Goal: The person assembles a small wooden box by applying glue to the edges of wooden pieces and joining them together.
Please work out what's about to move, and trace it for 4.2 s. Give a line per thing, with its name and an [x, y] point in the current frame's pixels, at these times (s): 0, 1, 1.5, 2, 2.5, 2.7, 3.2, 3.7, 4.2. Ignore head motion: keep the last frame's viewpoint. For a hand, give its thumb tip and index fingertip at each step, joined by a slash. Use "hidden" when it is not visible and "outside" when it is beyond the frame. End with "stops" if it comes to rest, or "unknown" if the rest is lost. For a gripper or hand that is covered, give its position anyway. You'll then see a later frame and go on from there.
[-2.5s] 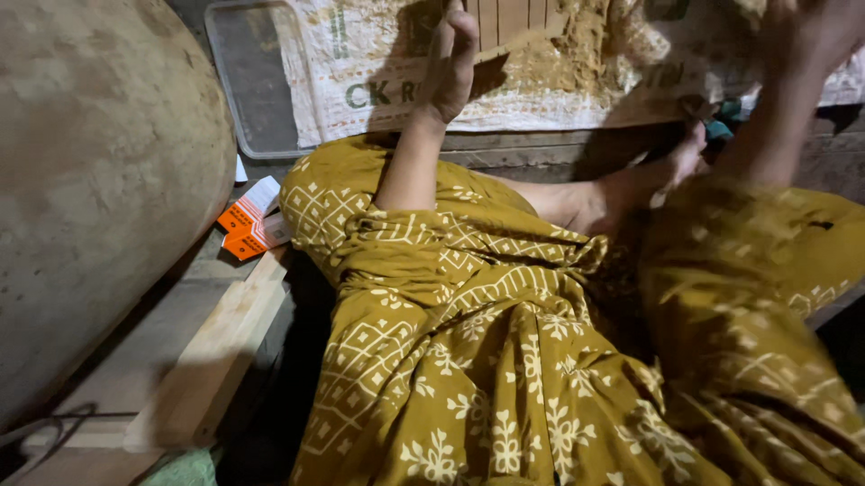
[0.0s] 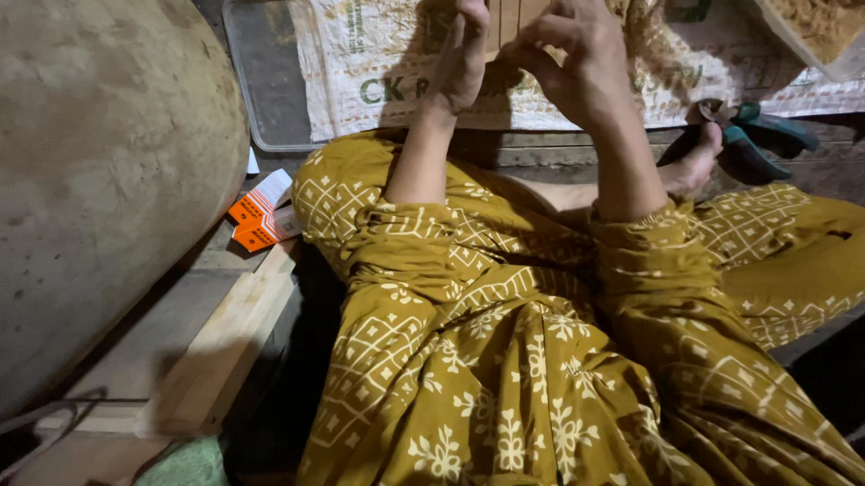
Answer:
left hand: [470, 10]/outside [461, 10]/outside [458, 5]/outside outside outside [465, 1]/outside [470, 4]/outside [455, 1]/outside [461, 19]/outside
right hand: [513, 48]/[519, 47] [488, 33]/[515, 1] [495, 28]/[500, 26] unknown

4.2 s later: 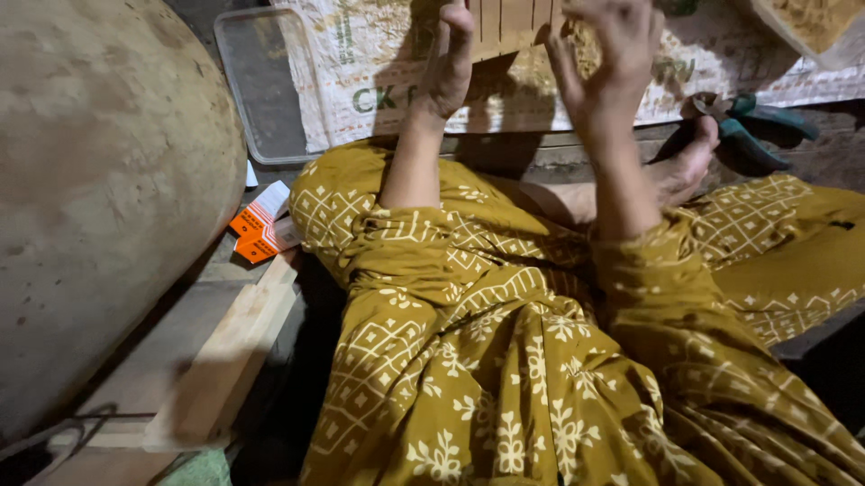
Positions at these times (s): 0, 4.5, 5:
small grooved wooden box: [514, 22] [485, 10] outside
left hand: [448, 24]/outside [403, 26]/outside [411, 20]/outside
right hand: [555, 25]/[571, 8] outside outside

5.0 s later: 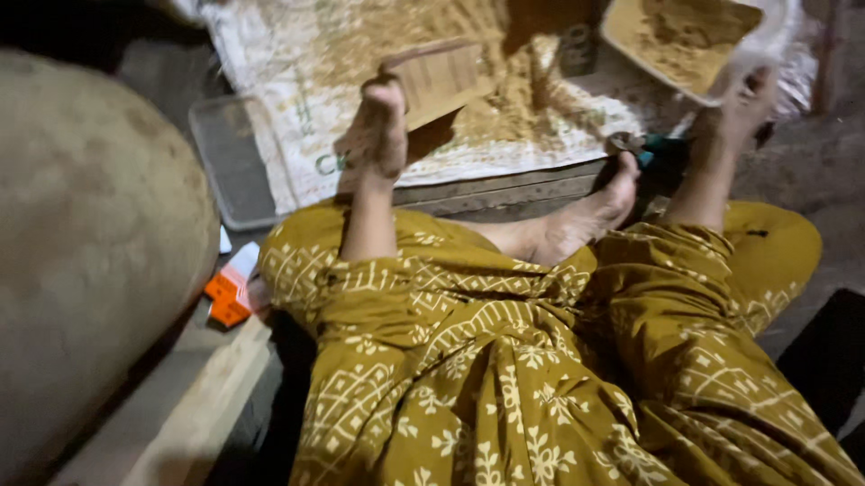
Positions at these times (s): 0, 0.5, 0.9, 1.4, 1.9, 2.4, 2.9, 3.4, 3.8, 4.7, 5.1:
small white glue bottle: [747, 59] [677, 85] [513, 125] [459, 145] [451, 148] [444, 151] [443, 151] [455, 146] [470, 136] [493, 122] [498, 120]
left hand: [363, 101]/[369, 73] [371, 84]/[364, 92] [395, 92]/[420, 88] [391, 88]/[422, 79] [395, 90]/[403, 46] [394, 91]/[404, 47] [393, 89]/[409, 63] [391, 89]/[402, 45] [393, 89]/[423, 65] [392, 89]/[423, 85] [397, 86]/[403, 112]
right hand: [736, 60]/[738, 67] [657, 101]/[680, 84] [499, 128]/[514, 115] [460, 141]/[463, 128] [454, 141]/[451, 133] [451, 136]/[445, 138] [451, 139]/[444, 139] [460, 137]/[457, 134] [477, 131]/[474, 125] [491, 116]/[500, 115] [497, 114]/[506, 112]

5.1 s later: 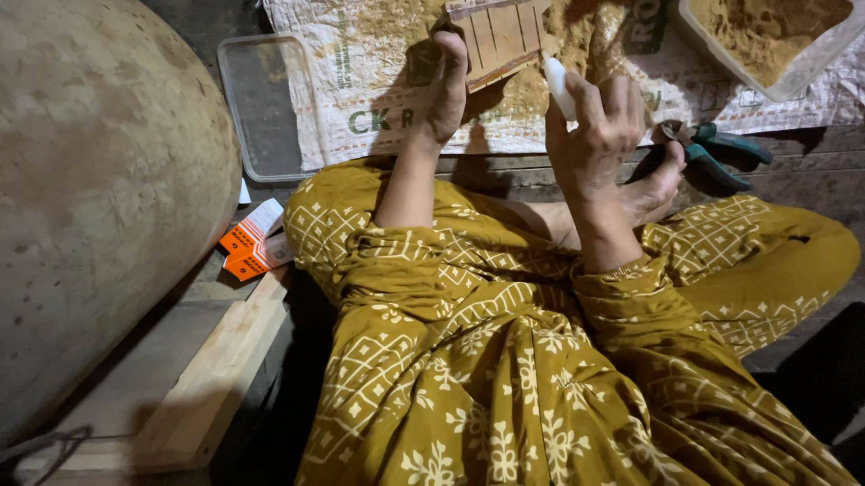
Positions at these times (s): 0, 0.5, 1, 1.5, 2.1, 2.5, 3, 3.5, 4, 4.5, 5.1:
small grooved wooden box: [497, 39] [500, 39] [502, 23] [461, 28] outside [555, 27] [489, 47] [484, 55] [509, 71] stops
small white glue bottle: [560, 88] [566, 85] [662, 62] [836, 91] hidden hidden hidden hidden hidden hidden hidden
left hand: [458, 38]/[456, 69] [454, 40]/[468, 55] [467, 59]/[493, 52] [433, 31]/[425, 78] [500, 73]/[488, 83] [539, 97]/[528, 87] [491, 83]/[485, 87] [510, 108]/outside [517, 122]/[484, 4] stops
right hand: [560, 81]/[571, 80] [567, 79]/[577, 78] [653, 63]/[678, 66] [836, 79]/[858, 93] [813, 106]/[839, 99] [676, 18]/[615, 19] [540, 64]/[527, 54] [585, 75]/[595, 66] [577, 49]/[584, 52] [558, 40]/[566, 31] [575, 25]/[577, 17]

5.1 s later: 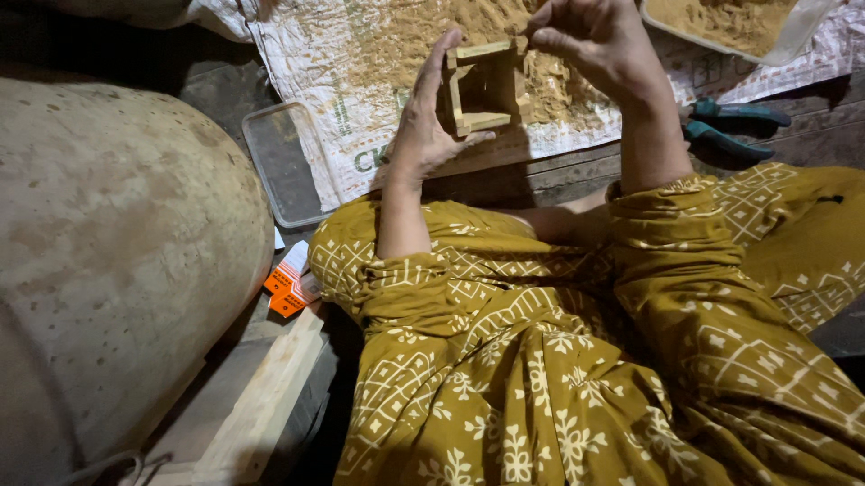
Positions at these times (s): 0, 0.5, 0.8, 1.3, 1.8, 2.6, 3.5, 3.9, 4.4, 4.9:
small grooved wooden box: [484, 88] [484, 91] [485, 90] [490, 89] [513, 97] [502, 98] [497, 94] [486, 77] stops
left hand: [501, 136]/[447, 37] [503, 139]/[448, 38] [502, 134]/[451, 38] [502, 130]/[452, 45] [528, 127]/[484, 58] [526, 124]/[483, 58] [519, 123]/[472, 52] [510, 125]/[443, 41] stops
right hand: [531, 39]/[532, 32] [515, 47]/[527, 38] [518, 47]/[527, 35] [563, 58]/[565, 63] [548, 47]/[550, 54] [508, 78]/[508, 72] [503, 75]/[495, 67] [562, 85]/[576, 79] [558, 87]/[564, 89] [533, 96]/[541, 92]

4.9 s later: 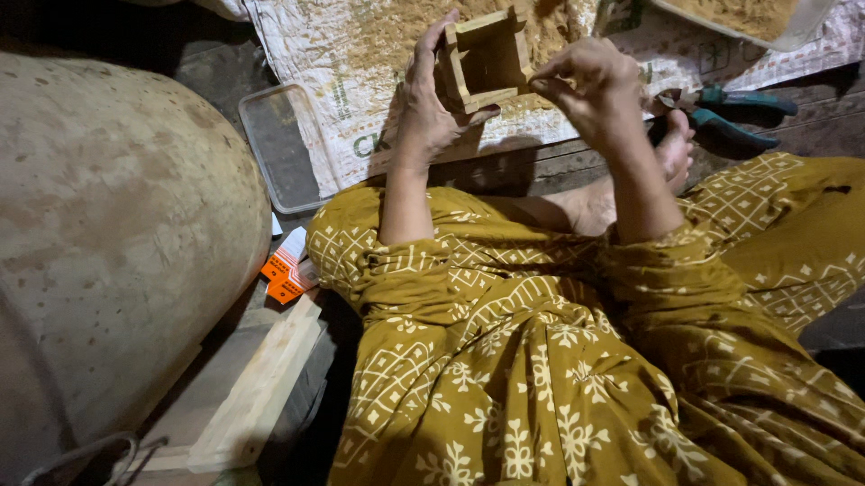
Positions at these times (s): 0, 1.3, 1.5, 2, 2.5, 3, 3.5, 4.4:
left hand: [506, 107]/[446, 19] [503, 106]/[444, 23] [503, 108]/[442, 24] [503, 106]/[443, 21] [505, 109]/[442, 22] [504, 104]/[443, 22] [501, 91]/[440, 26] [485, 73]/[434, 20]
right hand: [536, 80]/[544, 76] [558, 79]/[529, 69] [556, 77]/[540, 81] [563, 67]/[565, 71] [529, 79]/[537, 75] [532, 55]/[539, 53] [560, 60]/[575, 63] [503, 96]/[474, 92]

